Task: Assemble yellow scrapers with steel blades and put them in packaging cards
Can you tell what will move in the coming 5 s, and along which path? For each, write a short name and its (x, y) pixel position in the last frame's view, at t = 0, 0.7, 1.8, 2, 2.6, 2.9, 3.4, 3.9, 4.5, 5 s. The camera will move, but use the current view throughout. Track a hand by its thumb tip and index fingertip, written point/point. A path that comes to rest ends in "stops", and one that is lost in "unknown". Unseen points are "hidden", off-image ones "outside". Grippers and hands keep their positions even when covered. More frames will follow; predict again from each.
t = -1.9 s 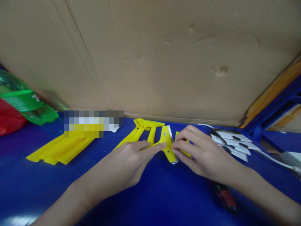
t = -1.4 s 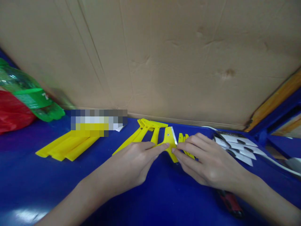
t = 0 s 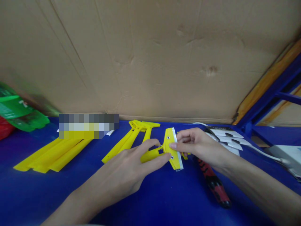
yellow scraper with steel blade: (150, 155) (150, 159) (137, 151) (132, 161) (136, 163) (135, 166) (139, 169) (141, 175) (139, 176) (136, 177)
small silver screw: hidden hidden (169, 150) (169, 150) (171, 147) (172, 145) (173, 141) (172, 146) hidden hidden
left hand: (144, 160)/(169, 156) (140, 166)/(168, 166) (148, 148)/(160, 137) (146, 139)/(150, 125) (150, 144)/(151, 128) (151, 144)/(153, 128) (155, 147)/(157, 132) (159, 152)/(161, 136) (158, 153)/(163, 138) (157, 151)/(161, 134)
right hand: (165, 151)/(176, 150) (165, 152)/(179, 152) (175, 135)/(173, 138) (176, 147)/(170, 148) (174, 152)/(172, 155) (177, 151)/(175, 156) (176, 140)/(185, 143) (178, 143)/(183, 152) (173, 146)/(173, 132) (173, 148)/(172, 141)

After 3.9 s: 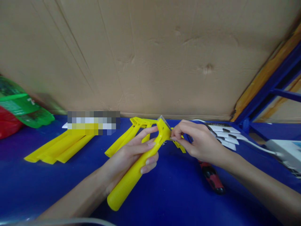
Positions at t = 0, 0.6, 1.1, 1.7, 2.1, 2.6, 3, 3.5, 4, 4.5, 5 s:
yellow scraper with steel blade: (141, 163) (139, 164) (137, 165) (130, 154) (133, 155) (135, 157) (136, 155) (137, 156) (142, 166) (145, 171) (145, 172)
small silver screw: (170, 138) hidden hidden (157, 124) hidden hidden hidden hidden hidden hidden (179, 147)
small silver screw: hidden hidden hidden hidden hidden hidden hidden (171, 142) (168, 133) stops
left hand: (157, 142)/(160, 130) (156, 143)/(161, 131) (155, 142)/(160, 128) (143, 132)/(146, 117) (143, 133)/(143, 121) (146, 136)/(147, 122) (148, 135)/(148, 121) (150, 138)/(149, 122) (158, 143)/(158, 129) (162, 146)/(163, 134) (162, 151)/(166, 137)
right hand: (176, 136)/(180, 144) (171, 139)/(171, 126) (170, 139)/(170, 134) (174, 130)/(171, 129) (171, 140)/(163, 140) (170, 140)/(166, 143) (171, 141)/(166, 143) (177, 141)/(176, 146) (171, 132)/(181, 136) (172, 134)/(179, 140) (168, 135)/(169, 128)

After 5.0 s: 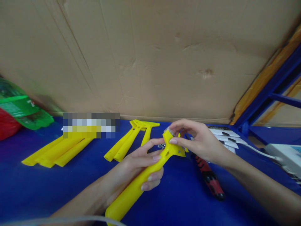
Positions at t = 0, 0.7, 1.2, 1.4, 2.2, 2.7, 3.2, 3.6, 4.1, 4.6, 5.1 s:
yellow scraper with steel blade: (144, 177) (146, 171) (141, 169) (142, 169) (144, 172) (147, 173) (150, 173) (152, 174) (152, 170) (150, 171) (146, 168)
red and black screwdriver: (206, 172) (206, 172) (209, 150) (212, 148) (216, 162) (216, 156) (216, 149) (214, 148) (216, 148) (215, 148) (212, 147)
small silver screw: (179, 151) (176, 146) (168, 140) (168, 141) (171, 143) hidden hidden hidden hidden hidden hidden
small silver screw: (166, 138) (166, 136) (159, 131) (159, 133) (162, 134) (165, 137) hidden hidden hidden hidden hidden
left hand: (162, 155)/(166, 141) (160, 149)/(162, 136) (156, 145)/(157, 132) (156, 145)/(156, 133) (160, 147)/(159, 135) (163, 150)/(161, 139) (166, 148)/(163, 136) (168, 149)/(165, 138) (167, 146)/(163, 135) (164, 147)/(161, 137) (160, 145)/(158, 134)
right hand: (168, 139)/(169, 132) (192, 142)/(201, 143) (202, 149)/(202, 142) (213, 151)/(207, 143) (210, 164)/(202, 155) (218, 162)/(219, 149) (226, 148)/(221, 138) (225, 140)/(218, 137) (230, 137)/(221, 140) (229, 138)/(223, 141) (222, 138)/(218, 141)

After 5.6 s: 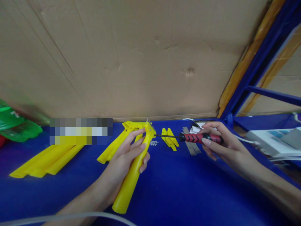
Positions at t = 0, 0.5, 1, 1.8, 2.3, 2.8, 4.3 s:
yellow scraper with steel blade: (136, 166) (135, 165) (137, 169) (135, 174) (134, 179) (130, 173) (131, 167)
red and black screwdriver: (195, 138) (193, 141) (193, 143) (191, 142) (194, 146) (189, 138) (185, 137)
left hand: (149, 143)/(146, 133) (148, 142)/(145, 132) (149, 145)/(148, 136) (147, 149)/(146, 139) (147, 151)/(146, 140) (143, 147)/(141, 137) (141, 145)/(139, 135)
right hand: (202, 137)/(203, 129) (201, 141)/(199, 131) (203, 131)/(197, 135) (199, 137)/(196, 134) (201, 136)/(198, 138) (195, 128)/(194, 133) (190, 128)/(187, 132)

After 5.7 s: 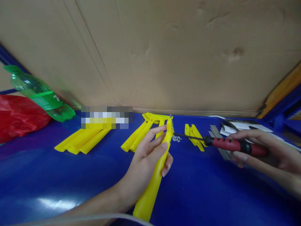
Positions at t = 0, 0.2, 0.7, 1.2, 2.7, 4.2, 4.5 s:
yellow scraper with steel blade: (158, 168) (158, 169) (161, 167) (158, 163) (161, 163) (170, 159) (169, 160)
red and black screwdriver: (226, 144) (228, 144) (230, 147) (246, 138) (239, 142) (241, 133) (237, 135)
left hand: (174, 141)/(170, 130) (176, 141)/(172, 130) (176, 142)/(173, 131) (176, 139)/(167, 127) (176, 140)/(172, 126) (188, 136)/(180, 123) (184, 137)/(176, 123)
right hand: (232, 152)/(230, 138) (239, 140)/(231, 139) (235, 146)/(224, 141) (252, 137)/(242, 133) (246, 148)/(240, 135) (259, 128)/(249, 129) (252, 132)/(244, 127)

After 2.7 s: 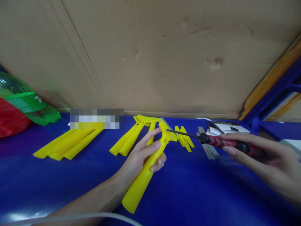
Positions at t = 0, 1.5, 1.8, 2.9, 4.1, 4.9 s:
yellow scraper with steel blade: (149, 166) (157, 161) (156, 163) (154, 166) (149, 163) (150, 166)
red and black screwdriver: (218, 143) (221, 134) (218, 136) (221, 138) (218, 139) (218, 138)
left hand: (163, 142)/(162, 129) (174, 139)/(168, 125) (170, 139)/(165, 126) (169, 143)/(164, 132) (167, 137)/(161, 126) (167, 140)/(162, 127)
right hand: (224, 148)/(219, 136) (233, 130)/(227, 130) (229, 133)/(224, 128) (237, 133)/(230, 129) (234, 143)/(229, 131) (232, 138)/(222, 130)

